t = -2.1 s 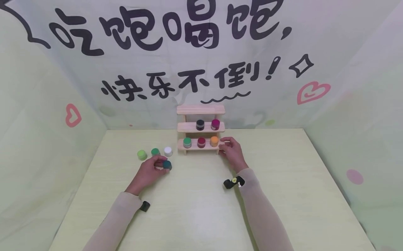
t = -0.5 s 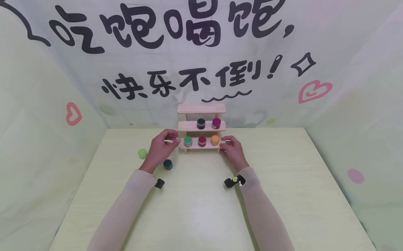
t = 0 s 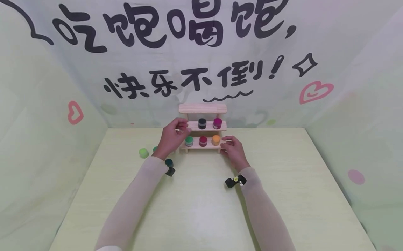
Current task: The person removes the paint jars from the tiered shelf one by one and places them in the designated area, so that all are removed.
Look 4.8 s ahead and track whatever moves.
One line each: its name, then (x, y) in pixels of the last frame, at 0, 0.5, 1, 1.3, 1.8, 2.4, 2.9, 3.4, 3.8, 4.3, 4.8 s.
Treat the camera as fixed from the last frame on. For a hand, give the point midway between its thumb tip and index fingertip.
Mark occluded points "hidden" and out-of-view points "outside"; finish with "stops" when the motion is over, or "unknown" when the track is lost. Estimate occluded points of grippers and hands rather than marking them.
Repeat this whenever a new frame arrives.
black paint jar: (202, 123) (202, 123) (202, 124) (202, 123) (201, 123) (197, 126) (190, 132) (181, 143) (174, 148) (161, 155) (157, 162)
left hand: (189, 126) (199, 119) (204, 121) (204, 122) (204, 123) (200, 126) (192, 132) (183, 142) (175, 149) (162, 155) (158, 162)

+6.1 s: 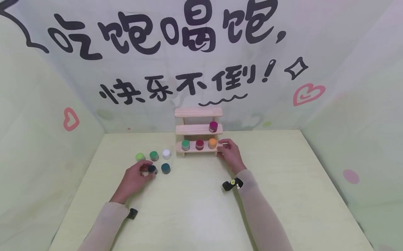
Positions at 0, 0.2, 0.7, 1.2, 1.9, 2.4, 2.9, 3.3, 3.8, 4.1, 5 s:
magenta paint jar: (213, 127) (213, 127) (213, 127) (213, 127) (213, 127) (213, 127) (213, 127) (214, 126) (213, 126) (212, 127) (201, 131)
left hand: (152, 170) (152, 169) (154, 159) (163, 149) (182, 136) (197, 129) (207, 126) (214, 126) (215, 127) (215, 128) (203, 132)

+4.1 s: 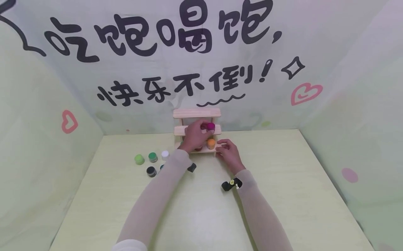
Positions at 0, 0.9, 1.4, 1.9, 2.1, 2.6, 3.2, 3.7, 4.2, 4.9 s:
magenta paint jar: (210, 128) (199, 132) (189, 138) (178, 146) (169, 149) (153, 156) (137, 164) (136, 173) stops
left hand: (213, 128) (201, 132) (192, 139) (180, 145) (171, 148) (154, 155) (138, 163) (137, 173) stops

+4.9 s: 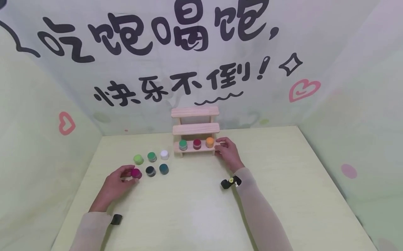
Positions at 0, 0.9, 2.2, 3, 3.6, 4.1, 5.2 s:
green paint jar: (183, 145) (183, 145) (183, 145) (182, 144) (183, 145) (179, 147) (169, 169)
left hand: (136, 173) (139, 165) (177, 143) (184, 144) (184, 144) (181, 146) (171, 170)

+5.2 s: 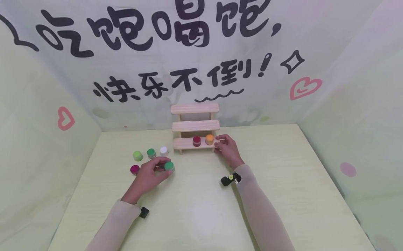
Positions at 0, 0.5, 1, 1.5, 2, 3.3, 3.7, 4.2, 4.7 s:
green paint jar: (169, 167) (165, 177) (162, 180) stops
left hand: (171, 168) (166, 178) (163, 181) (164, 181) (169, 172) (193, 142) (197, 139) stops

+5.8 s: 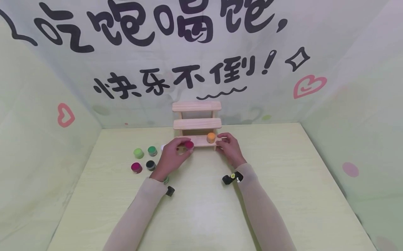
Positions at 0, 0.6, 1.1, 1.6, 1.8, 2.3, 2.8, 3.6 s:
red paint jar: (189, 146) (179, 156) (165, 164) (156, 170) (153, 172) (149, 175) (148, 179) (150, 180)
left hand: (192, 145) (181, 156) (168, 165) (159, 170) (157, 173) (152, 175) (150, 179) (153, 170)

